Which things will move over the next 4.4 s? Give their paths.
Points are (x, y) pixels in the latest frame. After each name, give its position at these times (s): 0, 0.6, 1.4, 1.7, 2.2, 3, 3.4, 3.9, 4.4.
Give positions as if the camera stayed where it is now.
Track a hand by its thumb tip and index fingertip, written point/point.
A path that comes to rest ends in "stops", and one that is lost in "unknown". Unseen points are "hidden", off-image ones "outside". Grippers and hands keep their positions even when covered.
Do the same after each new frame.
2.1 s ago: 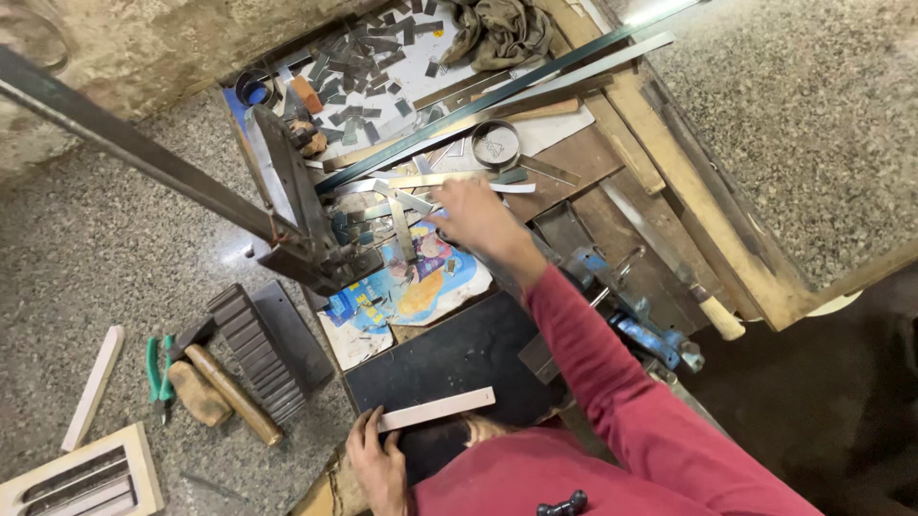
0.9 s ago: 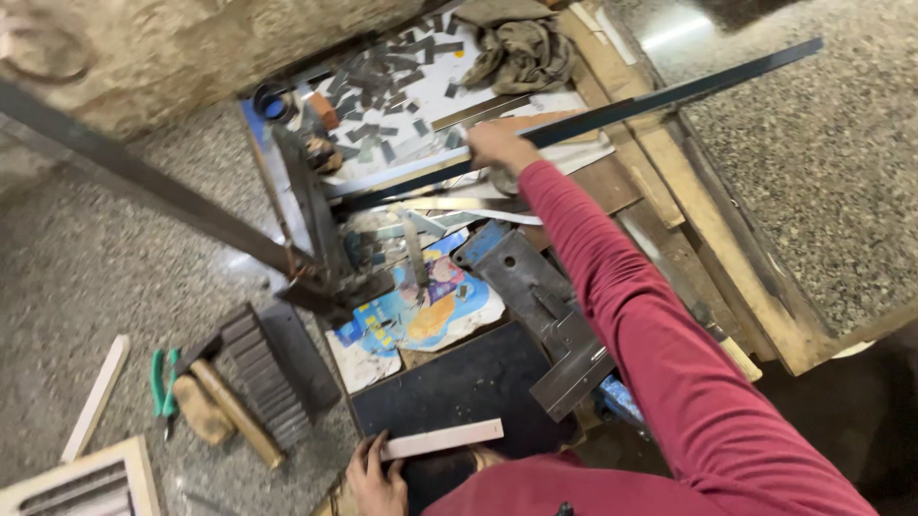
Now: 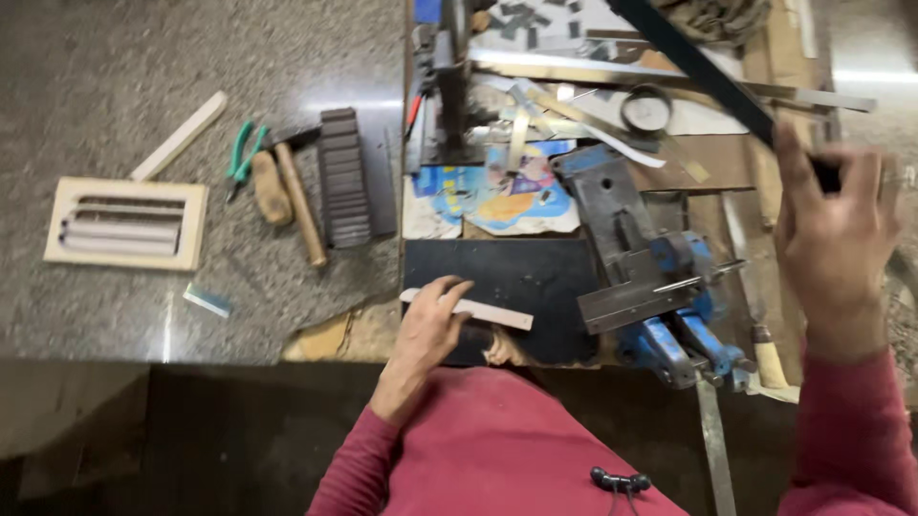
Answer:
long dark blue steel strip: (732, 97) (469, 413) (365, 400) (405, 379) (513, 426) (462, 343) (459, 339) (491, 313) (506, 331)
pale wooden stick with rounded tip: (468, 308) (458, 317) (458, 317) (458, 317) (461, 321) (402, 278) (399, 295) (407, 283) (439, 296)
left hand: (468, 316)/(470, 283) (360, 344)/(389, 333) (373, 272)/(380, 268) (410, 259)/(413, 251) (432, 268)/(431, 256) (371, 228)/(371, 205) (380, 231)/(377, 211) (358, 252)/(344, 241) (398, 294)/(392, 276)
right hand: (796, 174)/(783, 139) (445, 406)/(394, 360) (337, 415)/(342, 400) (415, 421)/(415, 403) (513, 409)/(510, 400) (482, 375)/(485, 368) (477, 369)/(481, 361) (505, 362)/(503, 357) (516, 375)/(513, 360)

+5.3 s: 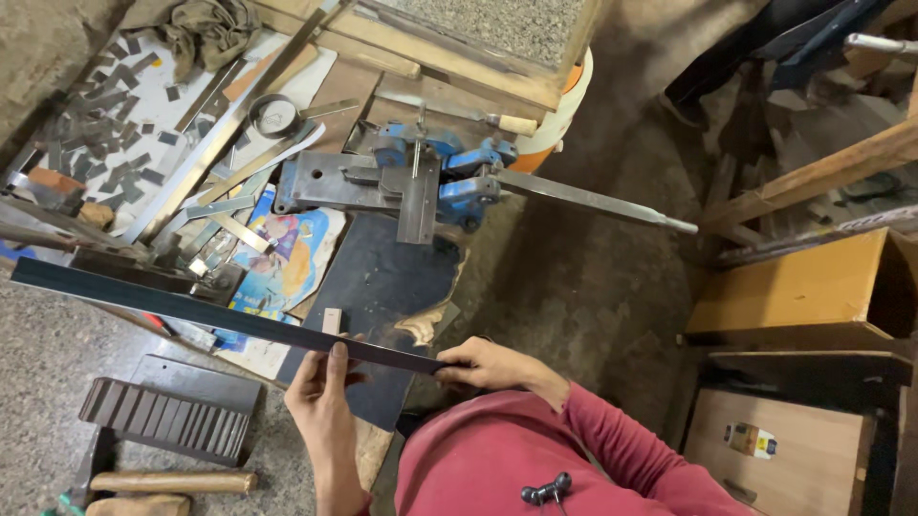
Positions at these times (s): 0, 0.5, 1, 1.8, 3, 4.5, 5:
long dark blue steel strip: (376, 354) (404, 308) (419, 290) (385, 355) (396, 359) (388, 367) (366, 384)
pale wooden stick with rounded tip: (328, 344) (304, 383) (210, 410) outside outside outside outside
left hand: (336, 350)/(345, 342) (335, 341)/(316, 321) (268, 342)/(211, 321) (53, 482)/outside (6, 502)/outside (22, 488)/outside outside
right hand: (439, 378)/(447, 382) (452, 337)/(452, 349) (486, 320)/(462, 292) (478, 367)/(447, 339) (490, 370)/(461, 344) (484, 376)/(451, 351) (471, 393)/(436, 366)

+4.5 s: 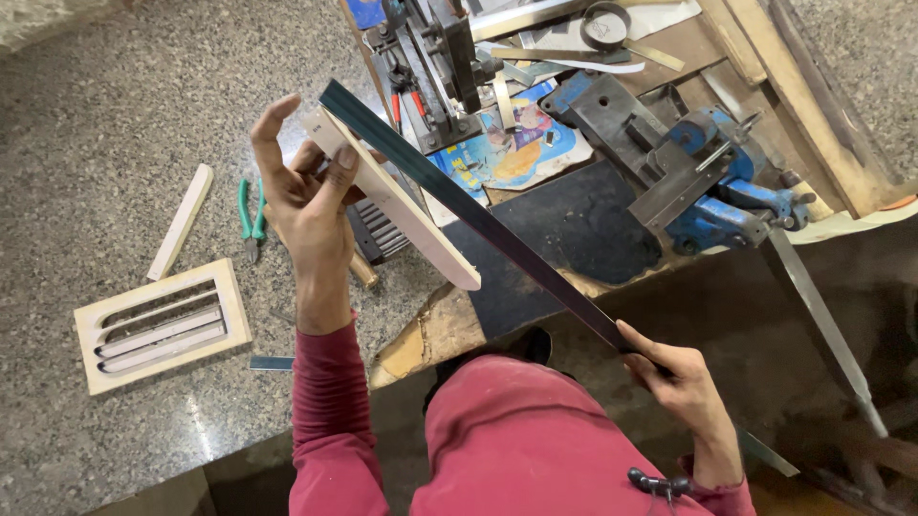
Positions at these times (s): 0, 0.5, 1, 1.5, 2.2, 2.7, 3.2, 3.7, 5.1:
long dark blue steel strip: (556, 288) (533, 285) (525, 285) (570, 253) (659, 227) (651, 207) (631, 202) (641, 199) (637, 210)
pale wooden stick with rounded tip: (394, 202) (389, 196) (390, 196) (418, 192) (554, 163) (585, 175) (584, 174) (588, 174) (598, 172)
left hand: (352, 153)/(288, 106) (337, 144)/(282, 109) (332, 146)/(287, 120) (344, 175)/(306, 169) (474, 216)/(466, 198) (561, 258)/(560, 239) (582, 261)/(570, 250) (588, 263)/(575, 249) (597, 258)/(585, 246)
right hand: (629, 362)/(623, 321) (609, 365)/(603, 321) (604, 365)/(597, 324) (610, 341)/(617, 296) (653, 293)/(679, 248) (648, 262)/(670, 217) (634, 252)/(656, 206) (638, 252)/(667, 197) (629, 264)/(667, 196)

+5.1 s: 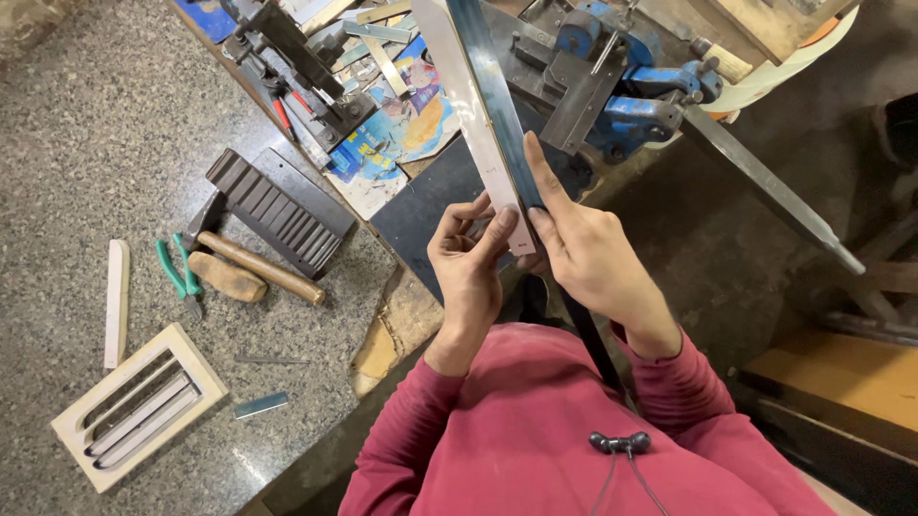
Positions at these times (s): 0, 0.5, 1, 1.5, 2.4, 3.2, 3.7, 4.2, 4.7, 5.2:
long dark blue steel strip: (516, 158) (521, 164) (518, 168) (511, 171) (593, 197) (483, 241) (499, 242) stops
pale wooden stick with rounded tip: (473, 126) (476, 126) (472, 133) (460, 135) (374, 240) (262, 219) stops
left hand: (504, 217)/(490, 208) (503, 216)/(490, 205) (501, 217)/(486, 208) (494, 215)/(478, 208) (334, 227)/(298, 207) (178, 195)/(103, 162) (158, 182)/(100, 152) (163, 184)/(100, 152) (166, 188)/(102, 163) (170, 188)/(108, 163)
right hand: (531, 216)/(537, 135) (551, 249)/(541, 138) (547, 249)/(537, 146) (538, 252)/(535, 184) (611, 253)/(607, 212) (622, 300)/(603, 272) (624, 301)/(610, 272) (624, 304)/(610, 275) (620, 303)/(606, 272) (616, 302)/(603, 273)

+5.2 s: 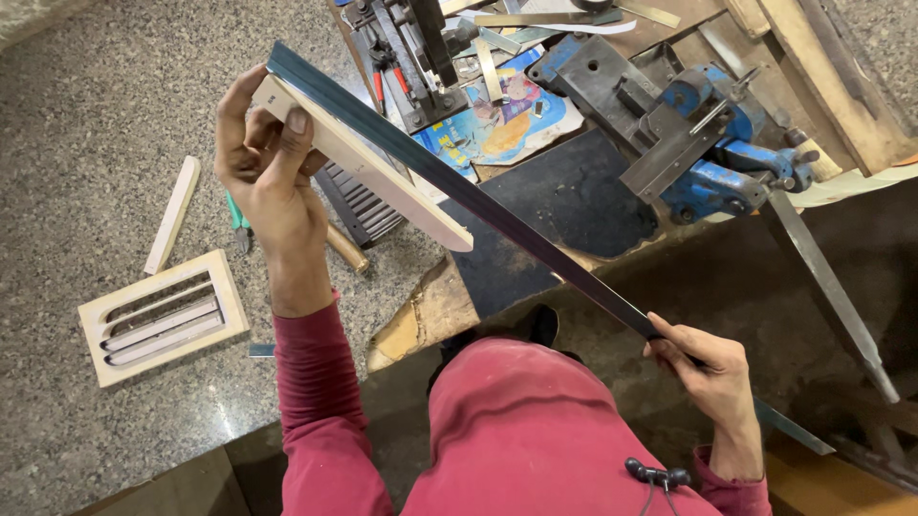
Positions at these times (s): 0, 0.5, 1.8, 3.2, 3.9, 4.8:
left hand: (304, 115)/(260, 77) (297, 112)/(258, 78) (291, 132)/(276, 133) (287, 123)/(251, 93) (300, 127)/(253, 100) (297, 126)/(257, 103)
right hand: (656, 344)/(652, 312) (651, 343)/(646, 313) (644, 338)/(639, 307) (643, 341)/(638, 310) (643, 341)/(637, 312) (637, 340)/(629, 312)

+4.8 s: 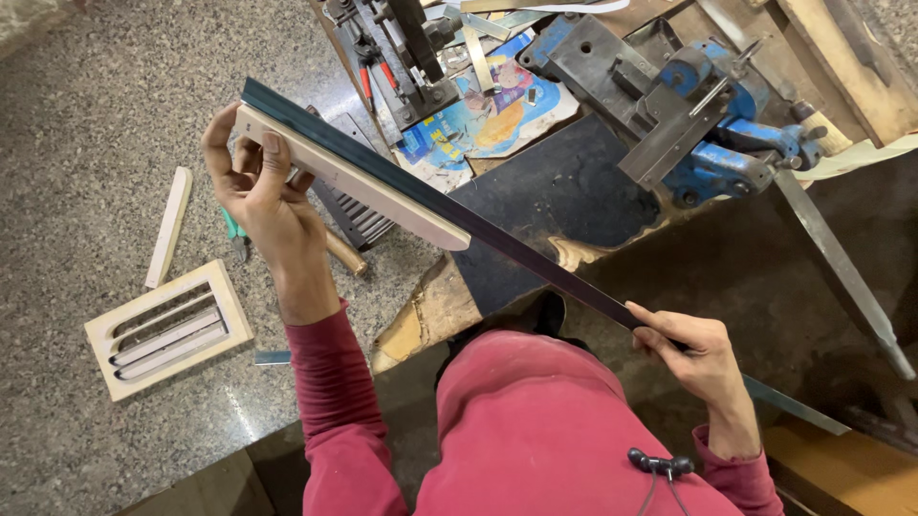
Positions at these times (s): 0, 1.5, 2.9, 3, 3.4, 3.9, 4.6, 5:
long dark blue steel strip: (545, 268) (617, 198) (592, 169) (594, 170) (594, 171) (594, 178) (576, 212) (622, 227)
pale wooden stick with rounded tip: (353, 182) (450, 136) (525, 117) (525, 115) (528, 111) (529, 123) (512, 218) (512, 218)
left hand: (273, 135)/(231, 114) (376, 176)/(369, 174) (564, 221)/(550, 217) (566, 218)/(553, 214) (564, 216)/(549, 213) (547, 220)/(538, 206) (595, 282)/(611, 256) (674, 300)/(691, 284)
right hand: (640, 332)/(630, 304) (644, 283)/(651, 249) (601, 235)/(612, 197) (602, 236)/(613, 195) (604, 246)/(616, 191) (604, 248)/(615, 198) (618, 281)/(606, 237) (688, 315)/(675, 280)

